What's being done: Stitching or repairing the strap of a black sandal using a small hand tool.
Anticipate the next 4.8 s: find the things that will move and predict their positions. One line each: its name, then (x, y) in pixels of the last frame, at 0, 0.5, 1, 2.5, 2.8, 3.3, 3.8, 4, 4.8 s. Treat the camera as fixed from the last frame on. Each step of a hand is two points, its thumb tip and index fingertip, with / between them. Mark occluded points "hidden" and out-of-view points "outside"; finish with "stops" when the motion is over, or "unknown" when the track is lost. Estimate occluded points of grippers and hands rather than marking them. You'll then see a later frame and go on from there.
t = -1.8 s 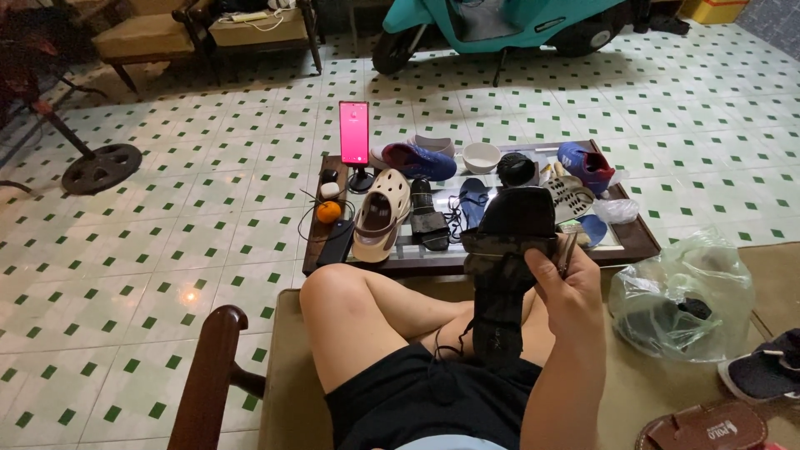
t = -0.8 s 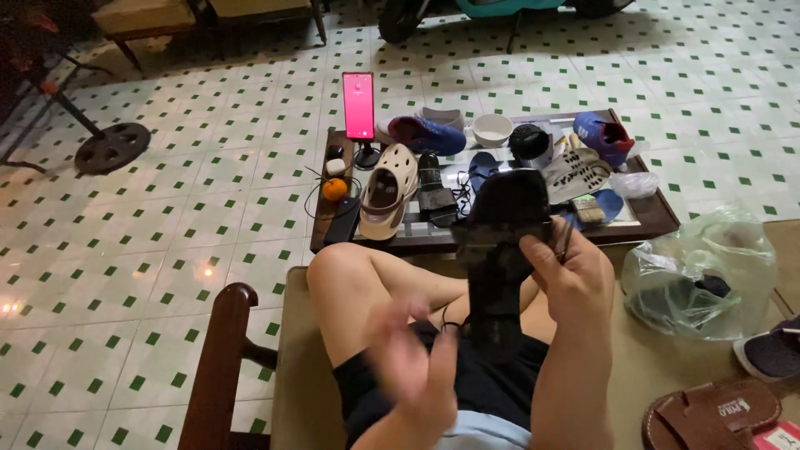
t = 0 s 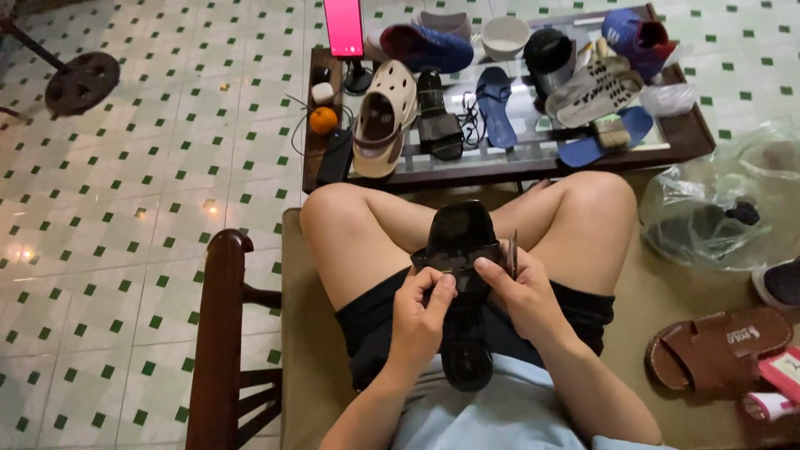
black sandal: (464, 283) (465, 305) (464, 304) (452, 305) (452, 305) (457, 302) (461, 300) (457, 297) (449, 294)
small metal tweezers: (514, 255) (509, 277) (509, 280) (469, 306) (481, 311) (491, 317) (483, 336) (483, 322) (465, 299)
black lace: hidden hidden hidden (484, 374) (484, 379) (484, 377) (475, 374) (472, 372) (460, 368)
left hand: (450, 278)/(453, 301) (456, 310)/(461, 327) (465, 318)/(464, 338) (453, 322)/(460, 310) (454, 327)/(460, 310) (468, 339)/(464, 295) (458, 325)/(461, 299) (451, 322)/(454, 298) (445, 319)/(447, 292)
right hand: (480, 260)/(492, 271) (482, 282)/(492, 292) (482, 284)/(492, 297) (478, 299)/(476, 290) (483, 308)/(480, 301) (489, 311)/(484, 308) (479, 320)/(478, 314) (482, 331)/(477, 293) (482, 301)/(479, 289)

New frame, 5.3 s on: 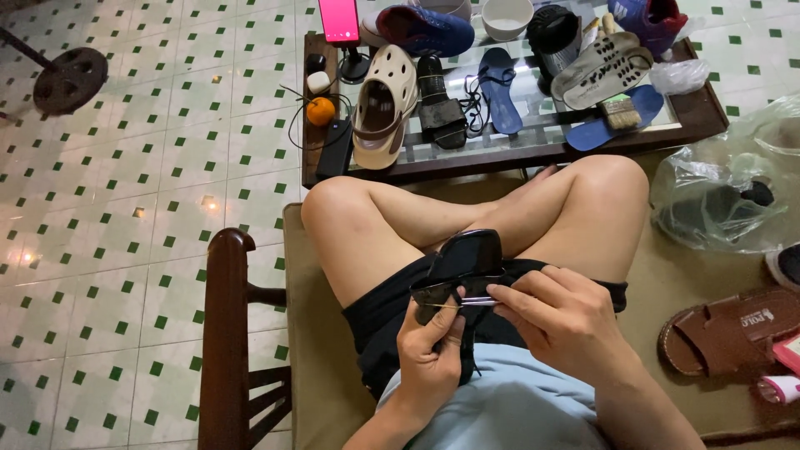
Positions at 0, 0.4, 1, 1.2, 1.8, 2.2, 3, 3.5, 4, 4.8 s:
small metal tweezers: (480, 301) (476, 304) (472, 289) (475, 283) (478, 276) (476, 284) (480, 288) (465, 281) (474, 256) (461, 277)
black lace: (476, 370) (479, 373) hidden hidden hidden hidden (470, 357) (466, 358) (457, 247) (443, 258)
left hand: (459, 320)/(461, 291) (462, 320)/(466, 294) (460, 314)/(463, 310) (456, 313)/(454, 312) (450, 296)/(452, 297) (446, 297)/(442, 297) (448, 289)/(434, 297) stops
right hand: (499, 300)/(493, 289) (487, 302)/(486, 292) (487, 288)/(487, 286) (489, 284)/(490, 282) (491, 280)/(489, 284) (490, 286)/(493, 287) (498, 287)/(499, 283) (508, 279)/(470, 271) (515, 265)/(489, 257) (476, 284)/(474, 269)

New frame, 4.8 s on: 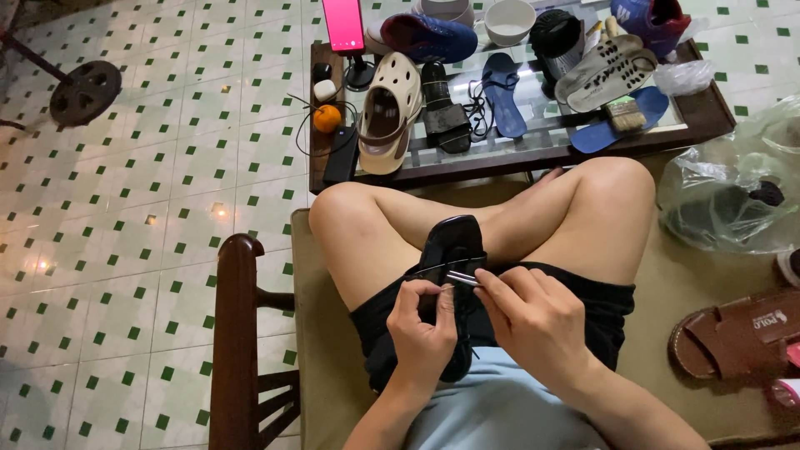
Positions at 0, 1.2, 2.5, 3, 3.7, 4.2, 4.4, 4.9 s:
small metal tweezers: (465, 279) (499, 238) (498, 175) (535, 150) (461, 282) (466, 232) (501, 151) hidden
black lace: (448, 260) (451, 220) (470, 196) (494, 188) (475, 259) (449, 247) (464, 180) (484, 221)
left hand: (448, 287)/(439, 294) (443, 287)/(434, 296) (447, 290)/(439, 297) (441, 288)/(433, 295) (444, 288)/(436, 295) (445, 288)/(436, 295) (443, 287)/(434, 294) (434, 277)/(427, 284)
right hand: (481, 285)/(479, 271) (514, 245)/(511, 237) (512, 179)/(517, 174) (549, 154)/(556, 155) (474, 286)/(477, 273) (481, 237)/(485, 233) (499, 156)/(513, 155) unknown

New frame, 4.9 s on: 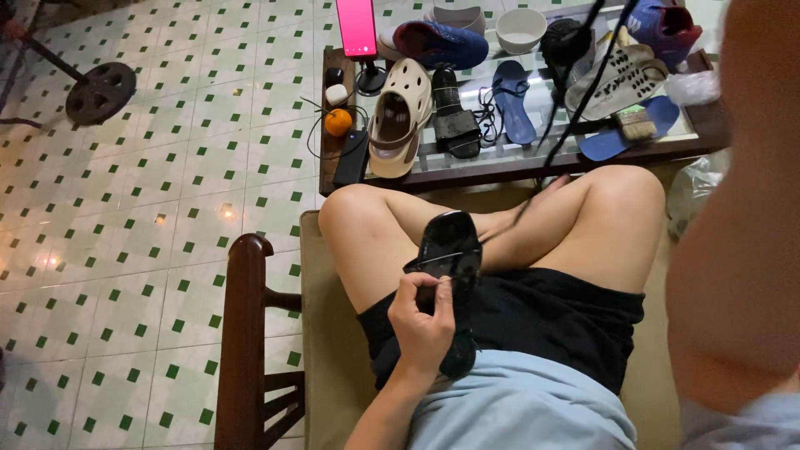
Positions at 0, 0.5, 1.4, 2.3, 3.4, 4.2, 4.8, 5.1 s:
black sandal: (452, 283) (388, 215) (465, 263) (464, 271) (492, 172) (494, 102) (498, 65) (492, 69)
small metal tweezers: hidden hidden (495, 285) (491, 265) (507, 149) (507, 114) (521, 79) (524, 82)
black lace: (496, 226) (506, 251) (541, 375) (542, 373) (521, 211) (525, 164) (510, 126) (506, 128)
left hand: (445, 281)/(437, 287) (387, 218)/(386, 227) (457, 267)/(451, 279) (455, 271)/(459, 271) (481, 166)/(487, 168) (485, 101)/(489, 103) (491, 71)/(493, 70) (489, 71)/(487, 72)

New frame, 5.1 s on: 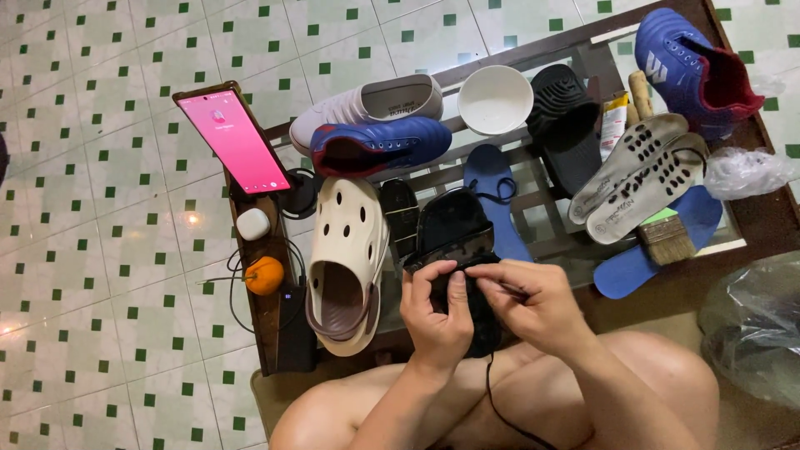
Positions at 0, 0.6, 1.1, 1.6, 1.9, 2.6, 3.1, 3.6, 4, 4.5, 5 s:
black sandal: (459, 261) (468, 269) (475, 282) (469, 279) (471, 283) (482, 293) (478, 290) (459, 277) stops
small metal tweezers: (510, 288) (531, 257) (484, 249) (503, 243) (488, 274) (473, 294) (479, 295) (462, 335) (502, 320) (523, 257) (541, 260)
black lace: (495, 404) (490, 395) (497, 406) (499, 402) (499, 404) (506, 415) (506, 418) (502, 422) (497, 424) stops
left hand: (456, 275)/(452, 268) (469, 276)/(458, 268) (481, 283)/(467, 281) (470, 284)/(461, 281) (472, 287)/(463, 287) (488, 289)/(471, 283) (478, 282)/(470, 274) (440, 280)/(444, 262) (447, 286)/(439, 263) (449, 285)/(441, 264) (442, 282)/(430, 267)
right hand: (482, 282)/(468, 275) (510, 255)/(515, 260) (490, 254)/(492, 247) (502, 245)/(494, 232) (496, 262)/(485, 262) (477, 277)/(472, 276) (478, 275)/(482, 279) (483, 307)/(477, 314) (485, 299)/(480, 282) (486, 265)/(490, 255) (505, 259)/(497, 244)

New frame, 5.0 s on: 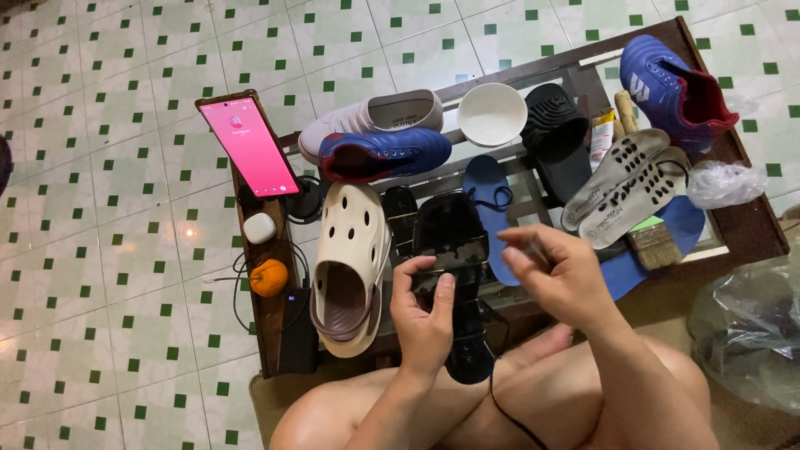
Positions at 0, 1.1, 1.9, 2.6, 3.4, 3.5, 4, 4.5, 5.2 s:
black sandal: (459, 275) (453, 281) (458, 281) (461, 285) (457, 286) (457, 286) (458, 287) (466, 287) (480, 296)
small metal tweezers: (540, 255) hidden (482, 305) (483, 307) (488, 273) (487, 280) (478, 279) (471, 270) (479, 252)
black lace: (499, 406) (510, 421) (498, 411) (499, 412) (493, 409) (494, 409) (494, 410) (497, 411) (513, 409)
left hand: (445, 277)/(434, 263) (441, 281)/(427, 265) (456, 294)/(440, 268) (453, 283)/(442, 277) (444, 277)/(437, 276) (444, 277)/(437, 276) (447, 279)/(440, 278) (453, 281)/(448, 280) (474, 278)/(475, 275)
right hand: (506, 254)/(497, 240) (495, 252)/(491, 255) (474, 278)/(465, 270) (488, 280)/(479, 282) (510, 282)/(499, 255) (507, 288)/(500, 262) (493, 286)/(498, 258) (486, 275)/(495, 266) (514, 253)/(495, 239)

